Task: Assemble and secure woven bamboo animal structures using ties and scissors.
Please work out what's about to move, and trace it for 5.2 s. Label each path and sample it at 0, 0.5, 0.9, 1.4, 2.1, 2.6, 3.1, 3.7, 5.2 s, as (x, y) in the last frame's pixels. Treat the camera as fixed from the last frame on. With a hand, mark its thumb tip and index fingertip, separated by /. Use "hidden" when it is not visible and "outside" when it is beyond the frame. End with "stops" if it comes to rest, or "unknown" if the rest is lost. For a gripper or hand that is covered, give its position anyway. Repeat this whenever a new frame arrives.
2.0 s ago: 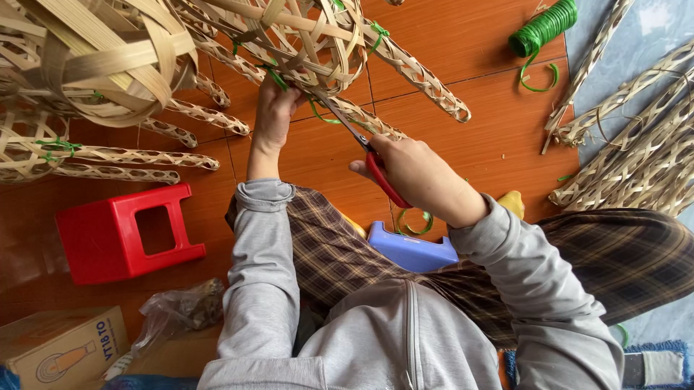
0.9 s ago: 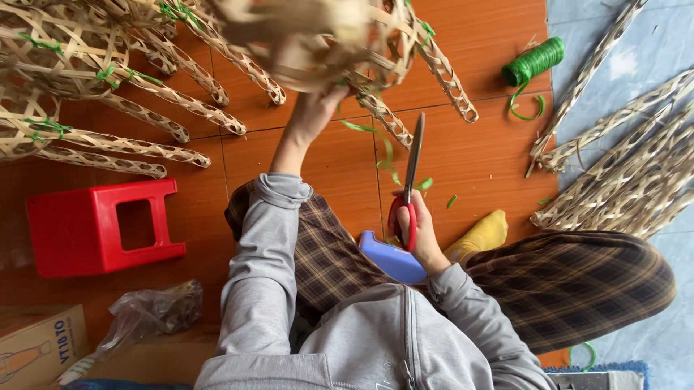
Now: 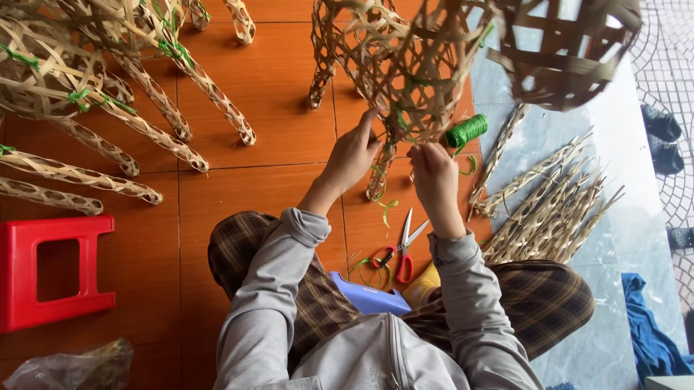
woven bamboo animal frame: (407, 76) (399, 81) (398, 87) (425, 89) (423, 103) (449, 116) (444, 134) (428, 158) (417, 182)
green plastic tie strip: (382, 179) (397, 146) (428, 165) (432, 182) (430, 182) (434, 176) (450, 176) (417, 207) (370, 217)
left hand: (379, 143)/(379, 107) (397, 151)/(395, 154) (396, 165)/(408, 155) (398, 172)/(398, 167) (396, 174)/(405, 149) (412, 184)/(412, 165) (395, 170)/(389, 172) (410, 186)/(402, 191) (404, 201)/(407, 198)
right hand: (415, 147)/(411, 154) (417, 166)/(415, 160) (397, 174)/(398, 165) (405, 180)/(410, 159) (402, 185)/(410, 167) (415, 176)/(407, 172) (453, 180)/(462, 189) (425, 218)/(419, 219) (417, 201)/(416, 187)

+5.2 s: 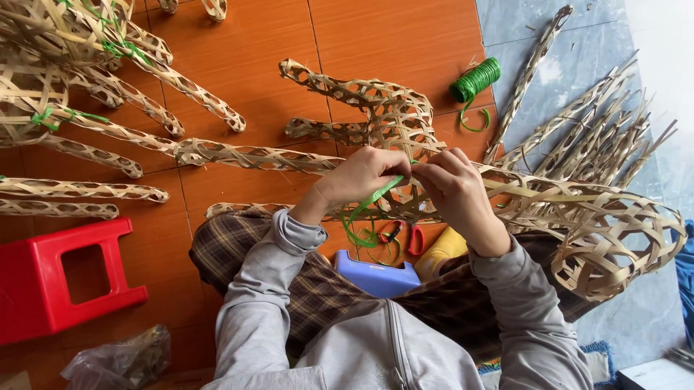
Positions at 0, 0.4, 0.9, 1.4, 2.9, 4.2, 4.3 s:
red-handled scissors: (404, 233) (404, 233) (404, 233) (404, 233) (405, 227) (393, 219) (389, 229)
woven bamboo animal frame: (418, 157) (419, 153) (418, 157) (416, 163) (420, 130) (414, 119) (409, 132)
green plastic tie strip: (369, 200) (392, 213) (386, 197) (380, 184) (404, 192) (403, 155) (403, 168)
left hand: (404, 179)/(407, 175) (403, 178)/(403, 175) (399, 172)/(398, 173) (377, 189)/(380, 163) (410, 153)/(414, 165) (386, 159)/(378, 140) (384, 174)/(381, 159)
right hand: (419, 178)/(416, 164) (412, 192)/(414, 182) (410, 183)/(410, 175) (408, 222)/(409, 212) (396, 227)/(405, 230) (393, 227)/(395, 217) (394, 220)/(397, 216)

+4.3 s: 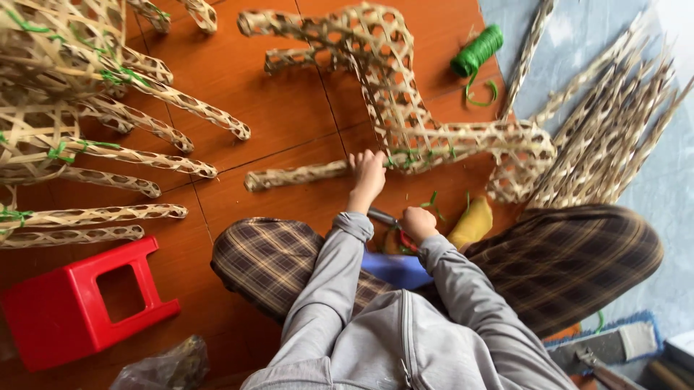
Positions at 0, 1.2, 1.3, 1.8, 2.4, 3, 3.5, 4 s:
red-handled scissors: (397, 224) (384, 232) stops
woven bamboo animal frame: (407, 125) (386, 68) (389, 59) (375, 97) (387, 97) (379, 60) (394, 43) (386, 33)
green plastic tie strip: (403, 161) (346, 114) (344, 110) (335, 112) (348, 116) (334, 122) (335, 117) (334, 109)
left hand: (385, 170)/(381, 155) (351, 148)/(343, 139) (353, 147)/(345, 137) (344, 137)/(340, 128) (355, 142)/(351, 136) (353, 130)/(339, 88) (352, 134)/(361, 111) (347, 130)/(325, 72)
right hand: (401, 215)/(404, 211) (399, 122)/(391, 106) (407, 128)/(409, 114) (400, 132)/(395, 117) (415, 120)/(419, 90) (389, 130)/(385, 103) (394, 129)/(392, 116) (379, 91)/(393, 56)

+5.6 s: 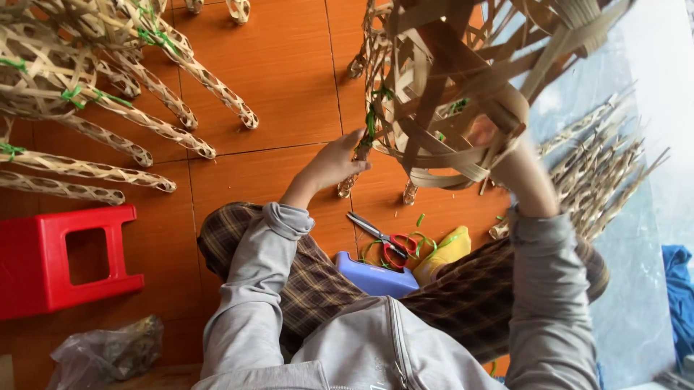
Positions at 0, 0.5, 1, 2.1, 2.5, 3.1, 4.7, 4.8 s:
woven bamboo animal frame: (423, 97) (428, 95) (440, 68) (405, 56) (385, 80) (390, 84) hidden (415, 90)
green plastic tie strip: (371, 119) (383, 129) hidden hidden hidden hidden hidden hidden
left hand: (373, 165)/(364, 121) (380, 166)/(367, 159) (372, 163)/(359, 147) (390, 142)/(370, 102) (368, 139)/(334, 89) (398, 76)/(415, 39) unknown
right hand: (466, 133)/(477, 96) (433, 167)/(433, 149) (394, 168)/(405, 158) (402, 175)/(416, 141) (419, 213)/(423, 177) (437, 215)/(450, 188) (439, 207)/(443, 207) (442, 201)/(447, 203)

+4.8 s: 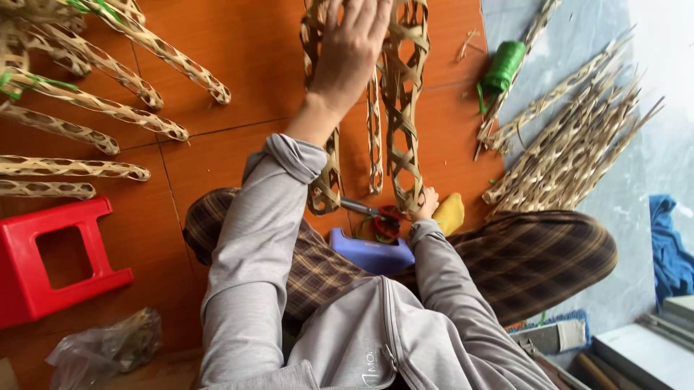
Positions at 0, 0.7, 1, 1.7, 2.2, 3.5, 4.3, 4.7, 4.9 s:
woven bamboo animal frame: (385, 49) (368, 21) (368, 21) (368, 21) (365, 30) (370, 30) (349, 24) (355, 36) (346, 32)
second green plastic tie strip: hidden (493, 65) (426, 150) (480, 103) (526, 175) (425, 166) (400, 81) (398, 97) (397, 99)
left hand: (378, 18)/outside (401, 87)/(405, 63) (420, 129)/(427, 123) (410, 133)/(414, 120) (399, 99)/(402, 71) (395, 80)/(399, 72) (400, 90)/(391, 86) (398, 97)/(394, 97) (392, 94)/(385, 90)
right hand: (426, 166)/(431, 167) (462, 114)/(464, 108) (415, 148)/(416, 142) (443, 106)/(441, 99) (454, 97)/(459, 102) (422, 102)/(408, 80) (407, 90)/(406, 93) (401, 97)/(395, 78) (401, 99)/(400, 88)

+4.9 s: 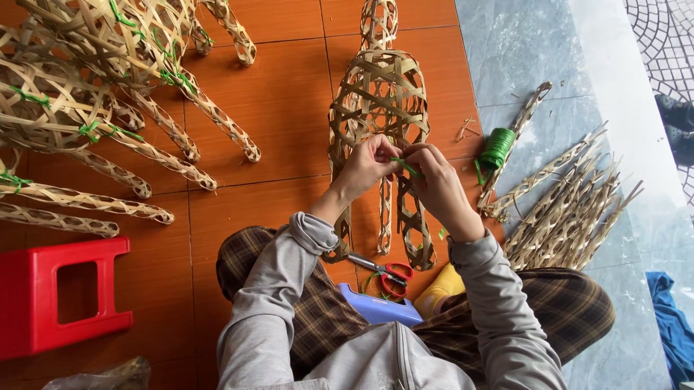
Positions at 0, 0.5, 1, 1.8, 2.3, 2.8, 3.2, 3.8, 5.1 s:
red-handled scissors: (382, 271) (382, 271) (382, 271) (382, 271) (382, 271) (382, 271) (382, 271) (382, 271) (401, 277)
woven bamboo animal frame: (380, 114) (377, 118) (380, 111) (374, 119) (374, 123) (374, 116) (374, 115) (375, 128) (382, 119)
second green plastic tie strip: (406, 166) (405, 175) (407, 174) (427, 149) (422, 163) (410, 210) (453, 186) (400, 210) (368, 181)
left hand: (403, 161)/(397, 158) (391, 147)/(392, 150) (400, 161)/(392, 164) (404, 160)/(397, 158) (400, 160)/(403, 156) (394, 159)/(393, 128) (395, 164)/(393, 153) (405, 167)/(404, 167) (376, 143)/(396, 159)
right hand: (411, 165)/(410, 157) (407, 157)/(401, 142) (419, 150)/(424, 149) (403, 166)/(404, 162) (406, 162)/(401, 146) (401, 166)/(403, 162) (407, 154)/(403, 150) (391, 211)/(388, 187) (406, 293)/(407, 288)

